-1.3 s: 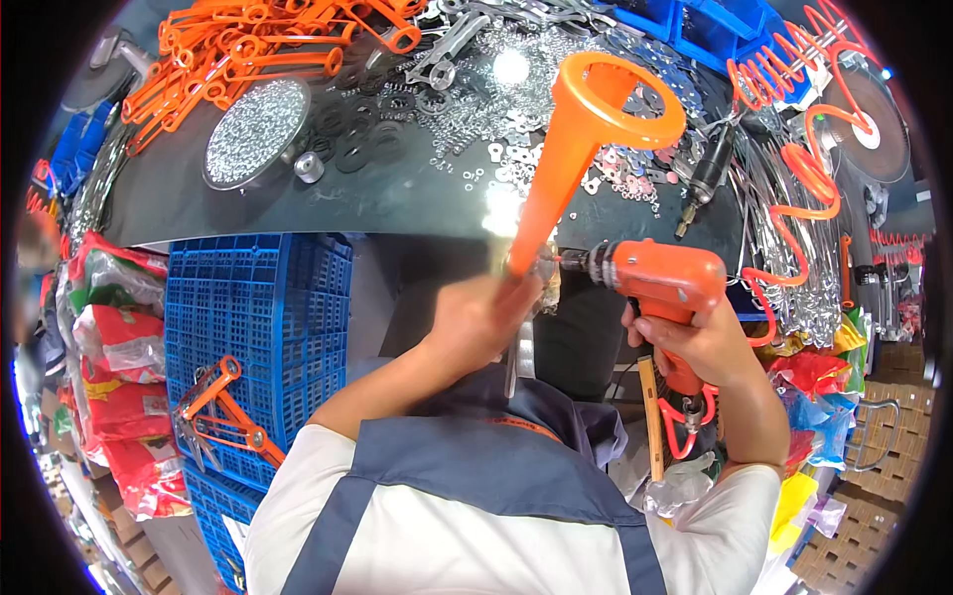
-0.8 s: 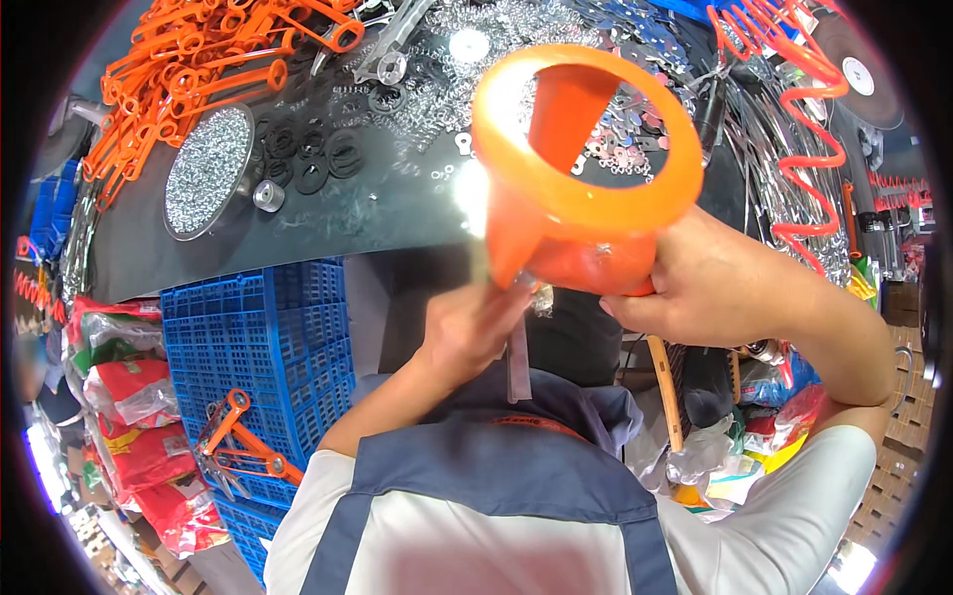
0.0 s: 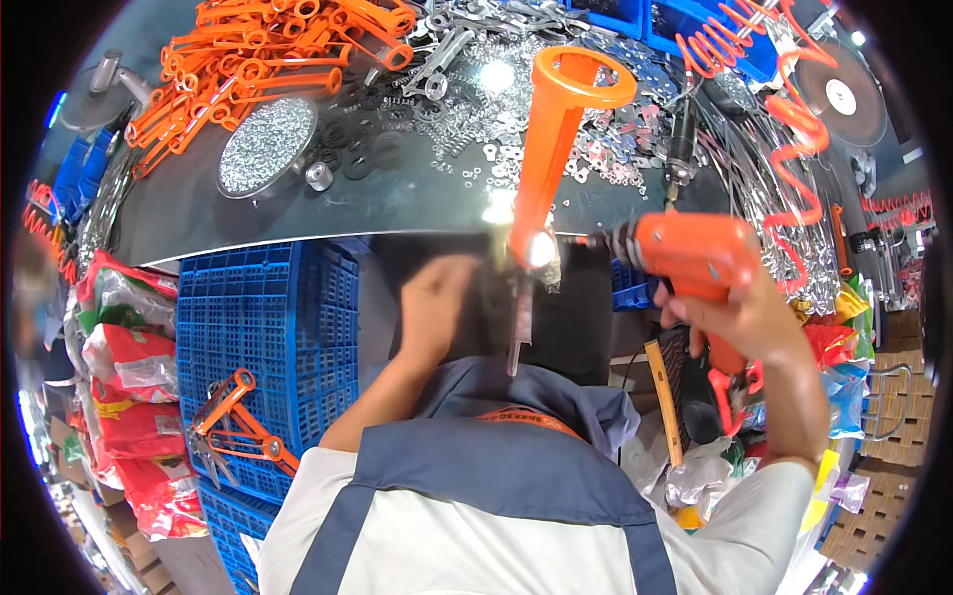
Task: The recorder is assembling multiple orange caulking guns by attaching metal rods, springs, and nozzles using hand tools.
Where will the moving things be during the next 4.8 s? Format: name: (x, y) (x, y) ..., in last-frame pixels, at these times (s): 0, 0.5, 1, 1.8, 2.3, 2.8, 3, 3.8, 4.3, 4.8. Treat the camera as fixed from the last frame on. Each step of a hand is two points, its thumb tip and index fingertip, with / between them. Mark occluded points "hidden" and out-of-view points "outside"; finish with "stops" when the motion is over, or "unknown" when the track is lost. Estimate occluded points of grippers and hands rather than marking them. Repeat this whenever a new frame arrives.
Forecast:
orange caulking gun: (539, 186) (538, 195) (539, 195) (544, 199) (563, 200) (554, 185) (538, 189) (520, 186) (336, 221) (511, 228)
orange pistol-grip pneumatic driver: (700, 256) (666, 315) (651, 321) (661, 321) (642, 242) (618, 214) (737, 222) (724, 213) stops
left hand: (469, 270)/(470, 263) (465, 284)/(479, 300) (484, 297)/(481, 303) (480, 283)/(493, 313) (551, 276)/(525, 230) (557, 266)/(529, 221) (458, 227)/(418, 189) (513, 206)/(532, 183) (262, 224)/(354, 185) (516, 231)/(533, 223)
right hand: (674, 308)/(658, 257) (635, 366)/(619, 320) (622, 367)/(602, 327) (626, 363)/(614, 318) (636, 289)/(620, 236) (637, 279)/(618, 247) (730, 252)/(719, 224) (556, 292)/(561, 271) (516, 315)/(497, 352) (522, 216)/(528, 203)

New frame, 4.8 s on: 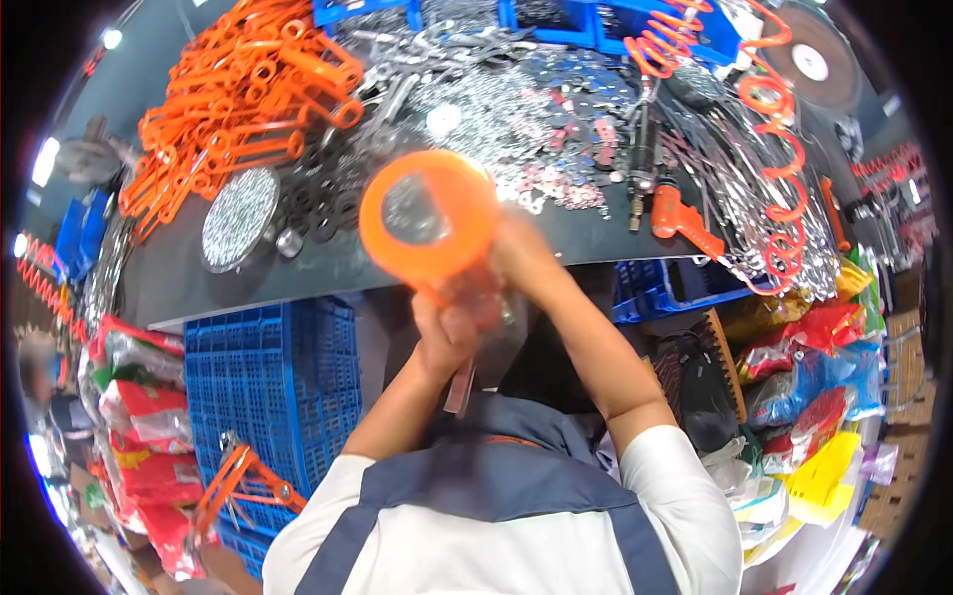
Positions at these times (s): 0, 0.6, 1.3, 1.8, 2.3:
orange caulking gun: (454, 280) (462, 237) (470, 227) (460, 236) (469, 219)
black straight pneumatic screwdriver: (643, 152) (643, 152) (633, 130) (653, 156) (629, 152)
left hand: (454, 284)/(478, 269) (473, 274)/(493, 266) (497, 264)/(495, 249) (488, 253)/(486, 247) (493, 247)/(491, 236)
right hand: (482, 256)/(488, 242) (493, 227)/(481, 200) (618, 144)/(655, 139) (625, 151)/(641, 142) (596, 143)/(606, 141)

